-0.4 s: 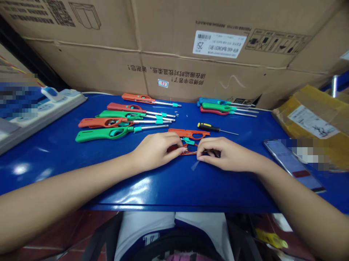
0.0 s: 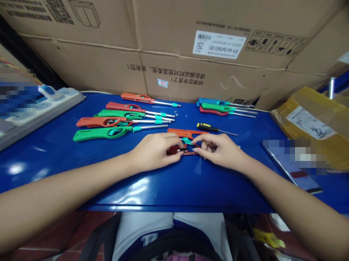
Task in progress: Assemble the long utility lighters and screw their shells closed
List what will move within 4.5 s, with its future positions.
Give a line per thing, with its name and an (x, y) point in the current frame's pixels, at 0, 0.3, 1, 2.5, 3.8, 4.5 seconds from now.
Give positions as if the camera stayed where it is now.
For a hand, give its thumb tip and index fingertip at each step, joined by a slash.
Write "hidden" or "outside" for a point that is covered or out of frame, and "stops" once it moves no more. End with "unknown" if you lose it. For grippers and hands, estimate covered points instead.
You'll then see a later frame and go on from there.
small teal lighter trigger: (187, 141) (188, 141) (192, 146) (191, 150) (193, 152) (192, 153)
left hand: (180, 153)/(181, 150) (183, 152)/(184, 152) (183, 152)/(184, 150) (183, 152)/(184, 151) (186, 157)/(185, 155) (186, 155)/(184, 156)
right hand: (195, 150)/(192, 146) (193, 145)/(194, 145) (199, 148)/(199, 151) (201, 153)/(197, 156) stops

